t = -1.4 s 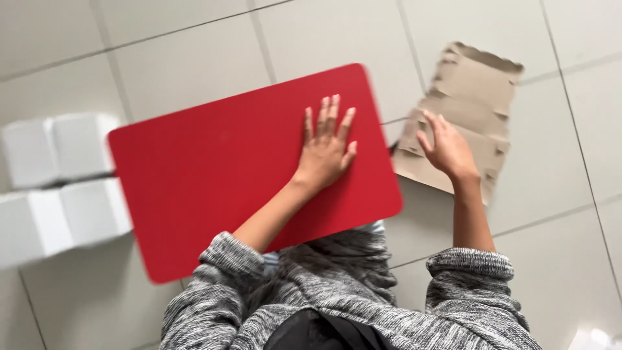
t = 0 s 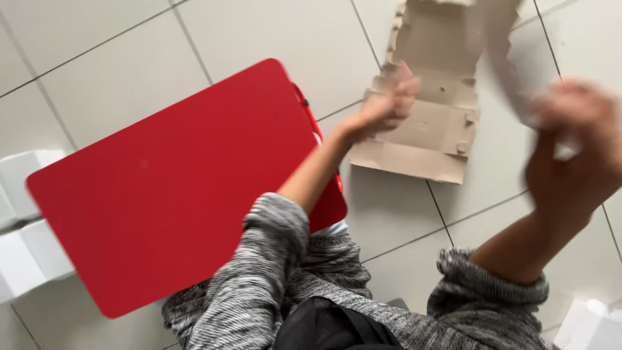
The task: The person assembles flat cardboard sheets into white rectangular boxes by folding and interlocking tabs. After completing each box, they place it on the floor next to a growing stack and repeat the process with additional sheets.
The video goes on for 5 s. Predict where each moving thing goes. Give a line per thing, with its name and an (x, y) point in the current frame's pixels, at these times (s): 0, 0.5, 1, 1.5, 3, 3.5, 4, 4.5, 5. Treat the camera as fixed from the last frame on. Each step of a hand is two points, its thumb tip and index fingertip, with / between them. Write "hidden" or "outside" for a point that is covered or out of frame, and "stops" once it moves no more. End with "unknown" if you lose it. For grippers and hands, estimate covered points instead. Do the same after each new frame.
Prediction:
cardboard box blank, white outside and brown inside: (505, 58) (173, 170) (188, 166) (189, 164) (199, 169) (198, 165) (202, 169) (202, 166) (189, 166)
left hand: (405, 95)/(418, 88) (143, 139)/(152, 133) (219, 213)/(198, 187) (209, 208)/(192, 183) (186, 178)/(152, 153) (189, 173)/(160, 144) (207, 165)/(184, 129) (211, 155)/(187, 125) (176, 118)/(173, 116)
right hand: (518, 107)/(490, 125) (205, 253)/(213, 249) (235, 205)/(215, 191) (225, 204)/(214, 182) (237, 171)/(226, 143) (224, 150)/(220, 116) (203, 148)/(197, 125) (217, 139)/(229, 106) (213, 115)/(212, 68)

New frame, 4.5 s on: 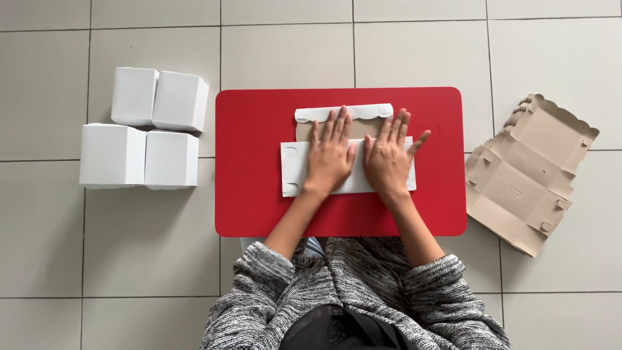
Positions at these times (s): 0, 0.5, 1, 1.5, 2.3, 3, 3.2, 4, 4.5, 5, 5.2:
cardboard box blank, white outside and brown inside: (348, 151) (341, 146) (334, 126) (322, 135) (325, 143) (314, 140) (326, 150) (346, 190) (361, 176) (356, 176) (355, 176)
left hand: (356, 146)/(350, 115) (347, 106)/(347, 103) (352, 154)/(345, 149) (373, 191)/(363, 193) (364, 203)/(364, 195) (361, 215)/(360, 193) (374, 219)/(373, 199) (293, 237)/(300, 156) (346, 210)/(357, 190) (348, 235)/(368, 203) (344, 234)/(369, 204)
right hand: (367, 136)/(389, 115) (387, 116)/(414, 82) (404, 145)/(410, 151) (402, 173)/(409, 186) (375, 193)/(386, 213) (374, 201)/(375, 212) (370, 205)/(386, 211) (410, 155)/(405, 152) (387, 192)/(399, 190) (393, 204)/(403, 215) (390, 202)/(399, 211)

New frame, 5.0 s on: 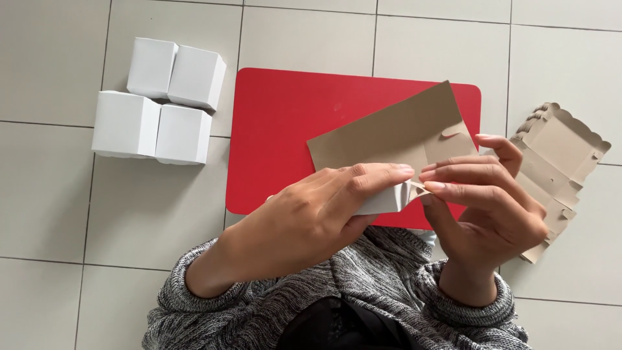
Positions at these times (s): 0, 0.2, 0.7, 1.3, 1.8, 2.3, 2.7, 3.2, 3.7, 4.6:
cardboard box blank, white outside and brown inside: (389, 151) (388, 151) (358, 133) (351, 115) (350, 115) (344, 115) (342, 129) (368, 134) (362, 114) (366, 105)
left hand: (376, 209)/(403, 175) (371, 208)/(404, 176) (377, 202)/(415, 184) (362, 172)/(355, 146) (358, 166)/(367, 152) (356, 161)/(373, 148) (399, 179)/(398, 155) (376, 157)/(382, 154) (393, 174)/(406, 180) (402, 181)/(407, 166)
right hand: (422, 182)/(432, 194) (419, 180)/(427, 190) (412, 189)/(424, 144) (390, 166)/(392, 152) (462, 110)/(468, 93) (414, 130)/(411, 109) (389, 173)/(394, 134) (435, 182)/(440, 176) (406, 178)/(422, 178) (400, 174)/(413, 177)

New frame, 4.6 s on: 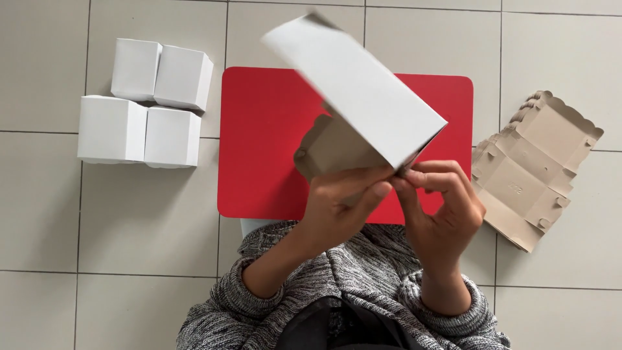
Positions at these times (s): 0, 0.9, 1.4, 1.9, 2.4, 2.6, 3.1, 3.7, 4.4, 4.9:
cardboard box blank, white outside and brown inside: (355, 107) (356, 106) (353, 144) (351, 141) (360, 143) (349, 145) (312, 117) (354, 146) (360, 142) (366, 139)
left hand: (394, 184)/(398, 169) (387, 182)/(385, 178) (382, 188)/(375, 170) (380, 179)/(375, 154) (368, 184)/(367, 168) (371, 188)/(380, 158) (389, 154)/(389, 144) (367, 187)/(375, 161) (377, 148)/(382, 151) (361, 119)/(369, 127)
right hand: (392, 176)/(405, 179) (397, 184)/(453, 146) (383, 194)/(404, 169) (413, 162)/(419, 162) (405, 175)/(396, 174) (403, 190)/(391, 175) (412, 210)/(416, 93) (396, 175)/(409, 105) (403, 150)/(407, 111) (417, 144)/(422, 104)

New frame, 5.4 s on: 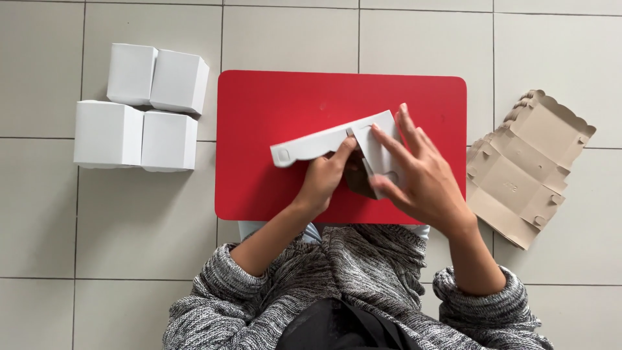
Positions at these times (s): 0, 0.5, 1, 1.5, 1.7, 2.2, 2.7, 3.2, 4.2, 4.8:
cardboard box blank, white outside and brown inside: (350, 151) (353, 154) (351, 156) (350, 150) (350, 148) (345, 147) (347, 146) (356, 126) (366, 130) (380, 170)
left hand: (355, 139)/(358, 148) (366, 147)/(367, 156) (378, 148)/(371, 147) (377, 170)/(373, 154) (398, 191)/(394, 176) (382, 169)/(390, 176) (375, 162)/(381, 169) (382, 139)/(391, 136) (296, 148)/(306, 122) (358, 150)/(347, 102)
right hand: (364, 187)/(372, 128) (390, 147)/(388, 141) (384, 150)/(382, 145) (375, 149)/(372, 130) (370, 145)/(379, 112) (356, 147)/(360, 108) (371, 162)/(384, 135) (400, 136)/(405, 138) (450, 111)/(437, 104) (391, 129)/(400, 103)

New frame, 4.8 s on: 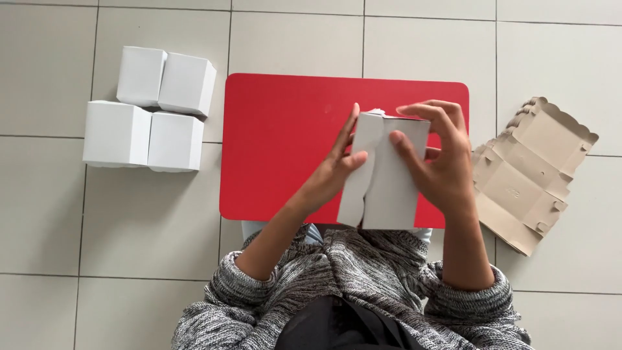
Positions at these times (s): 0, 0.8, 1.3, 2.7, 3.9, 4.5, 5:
cardboard box blank, white outside and brown inside: (384, 170) (362, 140) (344, 152) (166, 138) (160, 128) stops
flat brown cardboard sheet: (530, 175) (530, 175) (530, 175) (530, 175) (530, 175) (512, 156) (516, 154)
left hand: (363, 151)/(353, 104) (369, 149)/(333, 82) (367, 190)/(378, 130) (161, 167)/(131, 165) (327, 137)/(328, 125) (454, 155)/(459, 155) (459, 181)/(459, 184)
right hand: (395, 131)/(405, 105) (365, 208)/(383, 135) (386, 150)/(402, 141) (179, 110)/(170, 105) (392, 118)/(406, 90) (456, 207)/(465, 170) (485, 190)/(483, 188)

